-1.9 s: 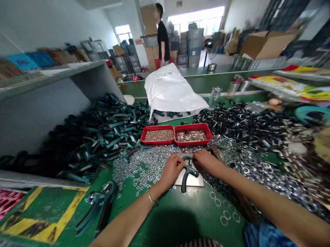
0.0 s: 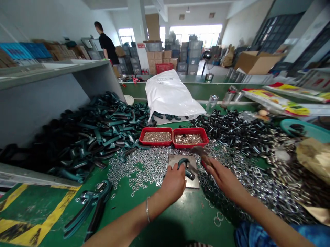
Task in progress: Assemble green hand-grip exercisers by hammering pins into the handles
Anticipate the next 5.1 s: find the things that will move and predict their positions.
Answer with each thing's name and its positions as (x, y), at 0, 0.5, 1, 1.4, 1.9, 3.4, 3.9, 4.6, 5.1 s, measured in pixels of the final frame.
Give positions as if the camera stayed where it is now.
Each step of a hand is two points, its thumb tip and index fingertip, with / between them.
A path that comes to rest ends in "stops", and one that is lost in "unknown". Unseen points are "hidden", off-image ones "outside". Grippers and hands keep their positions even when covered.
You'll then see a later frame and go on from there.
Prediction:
wooden-handled claw hammer: (217, 172) (242, 174) (232, 166) stops
small red-handled screwdriver: (206, 166) (206, 166) (207, 154) (194, 153) (189, 158) hidden hidden hidden (204, 163)
left hand: (186, 179)/(187, 170) (181, 167)/(177, 152) (183, 174)/(181, 165) (184, 174)/(180, 165) (184, 174)/(179, 164) (152, 136)/(153, 137) (150, 134)/(152, 134) (181, 165)/(180, 167) (183, 168)/(181, 168)
right hand: (208, 168)/(203, 162) (227, 156)/(225, 156) (204, 157)/(208, 158) (191, 152)/(192, 153) (184, 157)/(187, 157) (163, 137)/(165, 137) (163, 135)/(164, 134) (175, 144)/(175, 144) (187, 166)/(187, 169)

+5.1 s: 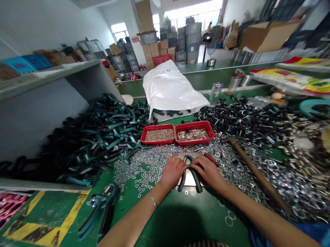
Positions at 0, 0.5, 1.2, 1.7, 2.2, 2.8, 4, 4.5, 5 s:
green hand-grip exerciser: (190, 172) (189, 172) (187, 171) (187, 171) (189, 173) (190, 174) (190, 175) (101, 201) (102, 201)
wooden-handled claw hammer: (255, 170) (255, 170) (249, 155) (218, 172) (211, 178) (222, 175) (211, 178) (221, 190) (230, 203)
left hand: (187, 167)/(185, 166) (182, 172)/(187, 167) (155, 134)/(156, 135) (177, 149)/(178, 150) (183, 155)/(184, 157) (185, 156)/(186, 158) (187, 179)/(181, 175) (91, 207)/(90, 208) (132, 154)/(133, 154)
right hand: (192, 165)/(192, 167) (188, 168)/(187, 169) (247, 157)/(252, 159) (214, 177)/(216, 181) (210, 181)/(213, 189) (218, 175)/(217, 184) (209, 181)/(212, 186) unknown

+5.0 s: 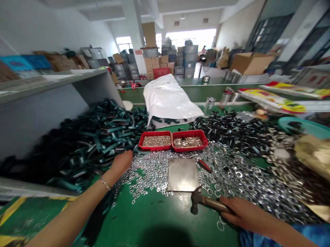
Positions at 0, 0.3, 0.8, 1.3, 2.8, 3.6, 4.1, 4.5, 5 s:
wooden-handled claw hammer: (222, 207) (224, 197) stops
green handle with spring socket: (129, 153) (148, 159) (167, 169) (151, 171) (182, 164) (184, 157) (186, 164) (188, 171) (179, 161)
metal coil spring: hidden hidden hidden hidden (191, 160) (197, 153) (194, 154) (192, 156) (179, 144)
left hand: (130, 158)/(131, 157) (151, 161)/(149, 156) (160, 172)/(166, 166) (145, 172)/(151, 168) (191, 159)/(191, 159) (186, 161)/(185, 153) (195, 169)/(192, 159) (195, 164)/(196, 164) (184, 147)/(184, 149)
right hand: (224, 213)/(224, 213) (237, 186)/(235, 187) unknown

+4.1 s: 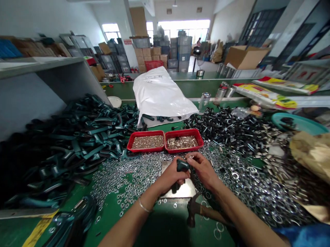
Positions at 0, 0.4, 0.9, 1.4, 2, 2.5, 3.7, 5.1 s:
green handle with spring socket: (181, 170) (183, 179) (172, 167) (177, 167) (180, 167) (182, 172) stops
metal coil spring: (190, 159) (187, 161) (173, 147) (173, 153) (173, 159) (175, 157) (173, 158) hidden
black adjustment screw knob: hidden hidden hidden hidden hidden (214, 138) (183, 169) (183, 176)
left hand: (191, 176)/(187, 164) (190, 172)/(191, 170) (178, 152)/(178, 153) (179, 153)/(183, 156) (179, 159)/(182, 161) (181, 158)/(183, 162) (179, 162)/(179, 165) (181, 167)/(182, 166)
right hand: (188, 160)/(188, 158) (187, 160)/(184, 160) (216, 154)/(216, 157) (202, 154)/(201, 154) (184, 170)/(183, 167) (214, 142)/(211, 140) (187, 170)/(185, 173) (185, 172)/(184, 187)

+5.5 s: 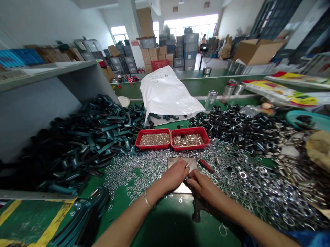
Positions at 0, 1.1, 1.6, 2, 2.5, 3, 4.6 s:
wooden-handled claw hammer: (219, 211) (219, 211) (232, 205) (225, 184) (217, 179) (211, 176) (218, 175)
green handle with spring socket: (187, 177) (179, 174) (183, 172) (183, 173) (183, 174) (183, 177) (195, 177)
black adjustment screw knob: (188, 175) (188, 180) (188, 180) (188, 181) (189, 182) (190, 182) hidden
left hand: (190, 169)/(188, 170) (181, 139)/(184, 139) (184, 163)/(181, 167) (192, 181)/(182, 158) (189, 182)/(177, 156) (191, 182)/(175, 160) (172, 122)/(172, 120)

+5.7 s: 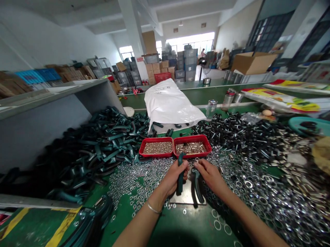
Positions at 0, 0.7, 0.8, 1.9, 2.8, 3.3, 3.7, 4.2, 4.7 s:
wooden-handled claw hammer: (220, 183) (220, 183) (220, 183) (220, 183) (220, 183) (220, 183) (223, 187) (226, 192) (228, 191)
green handle with spring socket: (196, 185) (198, 181) (198, 181) (188, 195) (186, 195) (186, 195) (186, 195) (184, 196) (190, 193)
green hooked handle: (180, 174) (187, 165) (188, 164) (180, 183) (178, 184) (178, 184) (178, 183) (182, 178) (184, 179)
metal coil spring: (194, 167) (195, 158) (196, 158) (191, 177) (189, 178) (190, 177) (190, 178) (190, 179) (191, 182)
left hand: (187, 161)/(187, 162) (192, 161)/(191, 165) (192, 162)/(192, 165) (189, 175)/(183, 170) (183, 149)/(183, 150) (183, 146)/(186, 145) (172, 178)/(174, 179) (186, 179)/(185, 181) (195, 198)/(190, 185)
right hand: (196, 163)/(198, 169) (195, 161)/(195, 164) (196, 161)/(196, 165) (196, 156)/(196, 156) (197, 154)/(195, 154) (192, 169)/(196, 175) (190, 171)/(192, 172) (211, 179)/(217, 178) (216, 179)/(219, 177)

